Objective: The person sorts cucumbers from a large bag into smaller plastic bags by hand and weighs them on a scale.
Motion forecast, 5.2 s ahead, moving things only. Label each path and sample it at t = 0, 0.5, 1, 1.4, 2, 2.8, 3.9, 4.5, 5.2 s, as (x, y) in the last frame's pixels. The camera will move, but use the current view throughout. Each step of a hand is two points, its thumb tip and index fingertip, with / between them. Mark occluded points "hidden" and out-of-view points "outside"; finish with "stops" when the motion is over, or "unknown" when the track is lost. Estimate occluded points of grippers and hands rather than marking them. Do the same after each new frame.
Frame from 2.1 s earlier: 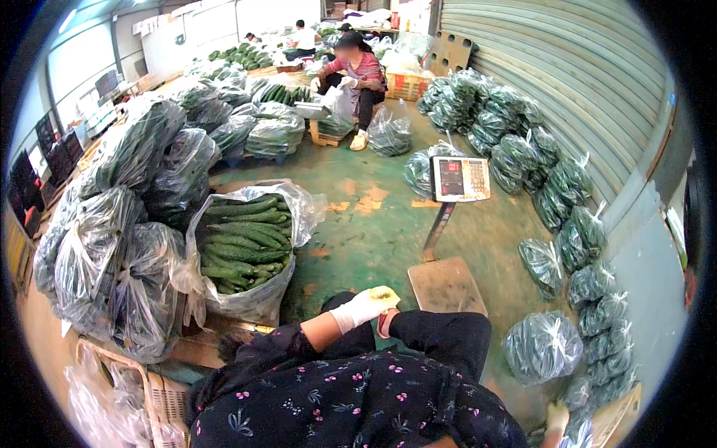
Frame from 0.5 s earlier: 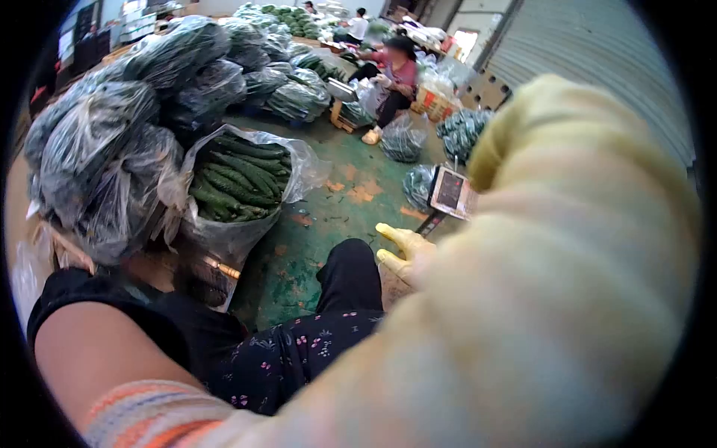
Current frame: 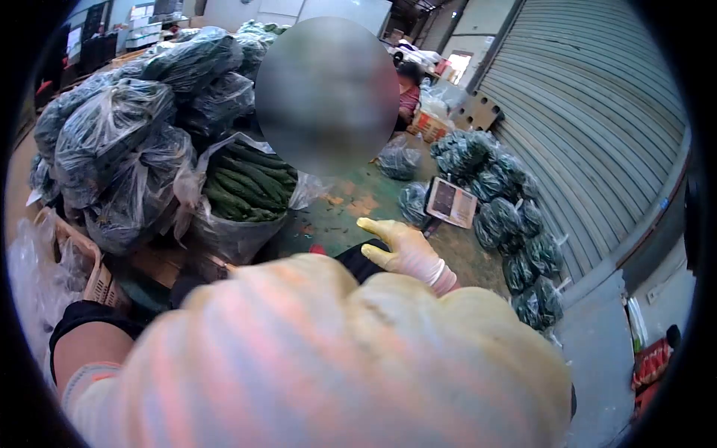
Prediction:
small translucent plastic bag: hidden hidden (125, 401) (125, 401) (109, 406) (285, 236) (308, 271) (262, 272) (248, 276)
left hand: (419, 374)/(444, 339) (446, 296)/(460, 262) (151, 312)/(146, 308) (160, 414)/(152, 425) (82, 402)/(83, 396) (229, 269)/(206, 249) (287, 295)/(276, 280) (234, 246)/(245, 254) (183, 237)/(199, 230)
right hand: (367, 248)/(364, 221) (350, 250)/(345, 227) (320, 252)/(311, 237) (268, 257)/(254, 242) (236, 262)/(219, 250) (323, 210)/(306, 212) (280, 276)/(262, 270) (266, 297)/(259, 294) (255, 311)/(248, 312)

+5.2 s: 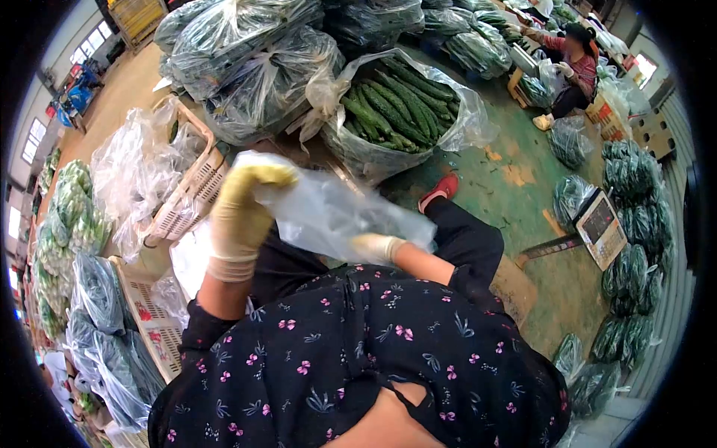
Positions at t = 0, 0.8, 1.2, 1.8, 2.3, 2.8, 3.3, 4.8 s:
small translucent plastic bag: (336, 218) (346, 200) (341, 175) (330, 169) (338, 166) (358, 167) (396, 221) (399, 216)
pair of green cucumbers: hidden hidden (355, 107) (419, 102) (384, 103) (426, 100) (395, 232) (386, 215)
left hand: (248, 167)/(273, 162) (367, 189)/(387, 182) (360, 154)/(386, 156) (333, 146)/(365, 152) (339, 145)/(365, 147) (312, 135)/(345, 132) (319, 171)/(344, 176) (368, 192)/(374, 196)
right hand: (345, 245)/(339, 242) (382, 142)/(377, 136) (356, 121)/(366, 111) (409, 121)/(412, 116) (395, 124)/(405, 111) (425, 120)/(410, 110) (422, 240)/(425, 215) (420, 144)/(407, 129)

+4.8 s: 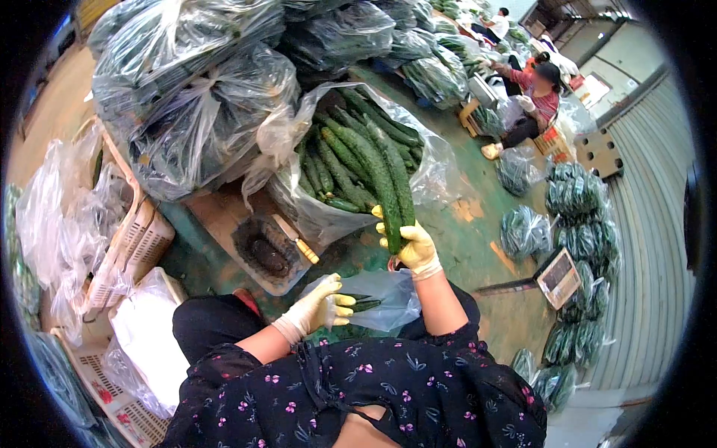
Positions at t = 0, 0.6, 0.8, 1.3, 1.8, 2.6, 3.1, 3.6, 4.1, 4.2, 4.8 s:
small translucent plastic bag: (372, 300) (364, 306) (360, 301) (358, 297) (349, 289) (358, 280) (361, 279) (362, 297) (359, 300) (361, 296) (359, 283)
pair of green cucumbers: (387, 185) (398, 260) (399, 261) (355, 302) (354, 296) (357, 283) (358, 284) (357, 292) hidden hidden hidden
pair of green cucumbers: hidden hidden hidden hidden (333, 164) (370, 146) (375, 148) (403, 202) (352, 302) (358, 297) (361, 281)
left hand: (338, 281)/(341, 277) (327, 278)/(324, 273) (327, 279)/(323, 272) (312, 264)/(325, 277) (338, 295)/(339, 308) (337, 279)/(342, 284) (334, 279)/(340, 286) (326, 276)/(337, 279) (309, 269)/(324, 274) (312, 267)/(327, 272) (331, 274)/(341, 276)
right hand: (402, 229)/(384, 203) (377, 298)/(365, 259) (375, 296)/(368, 261) (399, 307)/(391, 290) (341, 189)/(349, 172) (377, 179)/(396, 155) (386, 166)/(379, 166) (388, 258)/(366, 225) (388, 301)/(389, 287) (387, 300)/(380, 282) (357, 150)/(358, 152)

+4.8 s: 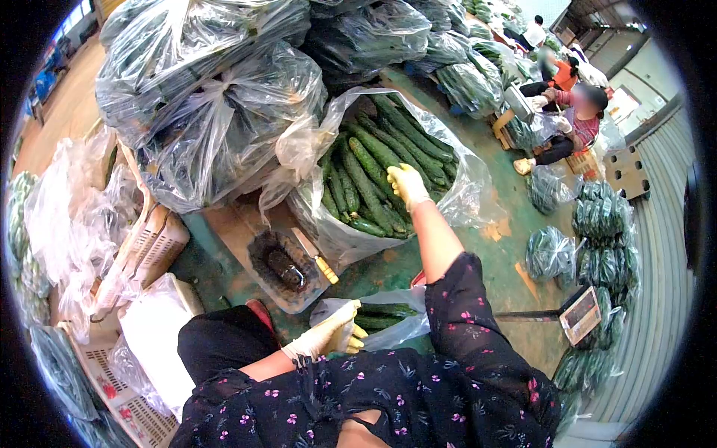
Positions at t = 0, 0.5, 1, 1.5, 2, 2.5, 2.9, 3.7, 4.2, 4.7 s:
pair of green cucumbers: (379, 149) (446, 172) (378, 178) (439, 196) (427, 152) (361, 314) (380, 310) (380, 314) hidden hidden
green cucumber: hidden hidden hidden hidden hidden (399, 172) (399, 172) (401, 169) (404, 307) (379, 312)
left hand: (350, 306)/(360, 305) (350, 307)/(358, 304) (351, 301)/(363, 303) (348, 308)/(357, 304) (346, 301)/(354, 298) (327, 292)/(342, 294) (344, 294)/(355, 295) (346, 297)/(355, 297) (329, 294)/(343, 295) (341, 300)/(352, 297)
right hand: (387, 166)/(388, 167) (430, 201)/(431, 192) (398, 202)/(408, 183) (441, 223)/(415, 216) (412, 169)/(403, 164) (387, 323)/(388, 308) (420, 199)/(423, 187) (419, 177)/(417, 180) (377, 322)/(371, 300) (419, 233)/(414, 221)

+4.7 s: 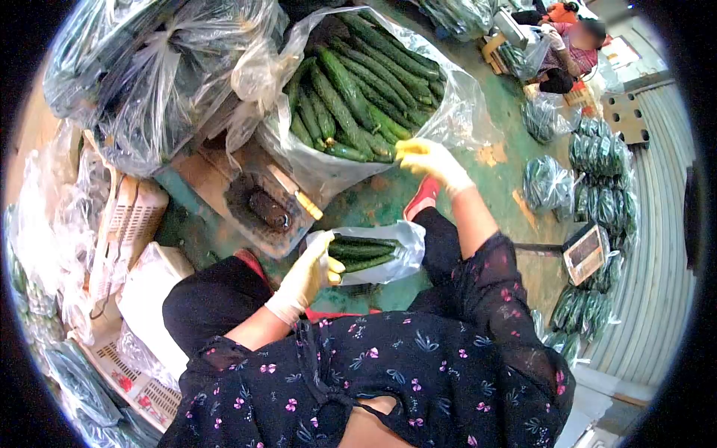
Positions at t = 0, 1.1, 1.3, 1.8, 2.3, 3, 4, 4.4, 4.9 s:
small translucent plastic bag: (372, 253) (371, 256) (371, 266) (361, 264) (391, 271) (567, 302) (506, 321) (505, 311) (505, 311)
pair of green cucumbers: hidden (422, 125) (423, 191) (352, 263) (388, 277) (569, 311) (511, 324) hidden hidden
left hand: (322, 239)/(336, 234) (321, 236)/(334, 237) (317, 242)/(332, 240) (296, 233)/(316, 236) (336, 274)/(353, 275) (626, 227)/(614, 242) (522, 295)/(514, 294) (521, 266)/(513, 264) (382, 212)/(390, 216)
right hand: (405, 156)/(399, 144) (433, 178)/(413, 157) (408, 231)/(387, 188) (387, 264)/(381, 234) (457, 225)/(464, 199) (601, 308)/(624, 298) (521, 340)/(535, 332) (534, 312)/(544, 295) (408, 215)/(405, 194)

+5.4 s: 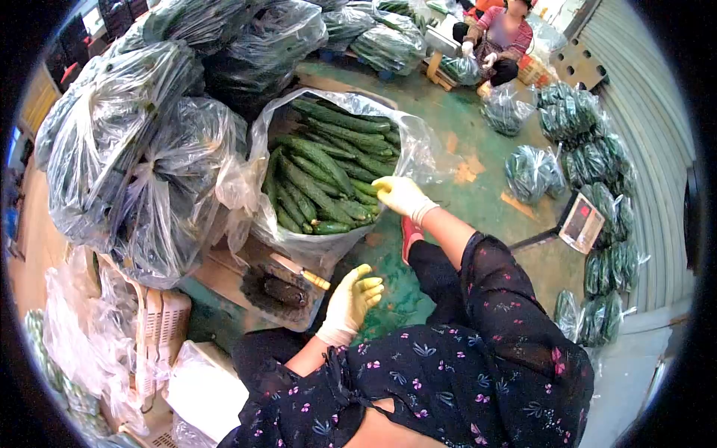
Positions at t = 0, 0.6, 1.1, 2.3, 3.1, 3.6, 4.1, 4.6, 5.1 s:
green cucumber: (350, 137) (339, 134) (343, 184) (305, 269) (312, 264) (318, 268) (321, 281) (313, 263) (311, 254)
green cucumber: hidden hidden hidden (316, 158) (316, 158) (337, 154) (333, 259) (325, 250) (325, 247)
left hand: (356, 268)/(369, 267) (349, 261)/(366, 264) (335, 249)/(353, 251) (338, 259)/(343, 253) (335, 257)/(343, 248) (338, 256)/(350, 246) (338, 263)/(342, 242) (339, 258)/(342, 238) (339, 258)/(340, 239)
right hand: (382, 190)/(375, 181) (372, 145)/(371, 140) (375, 221)/(373, 223) (349, 149)/(355, 147) (342, 159)/(345, 144) (376, 172)/(368, 186) (386, 280)/(388, 287) (379, 176)/(377, 179) (373, 149)/(372, 129)

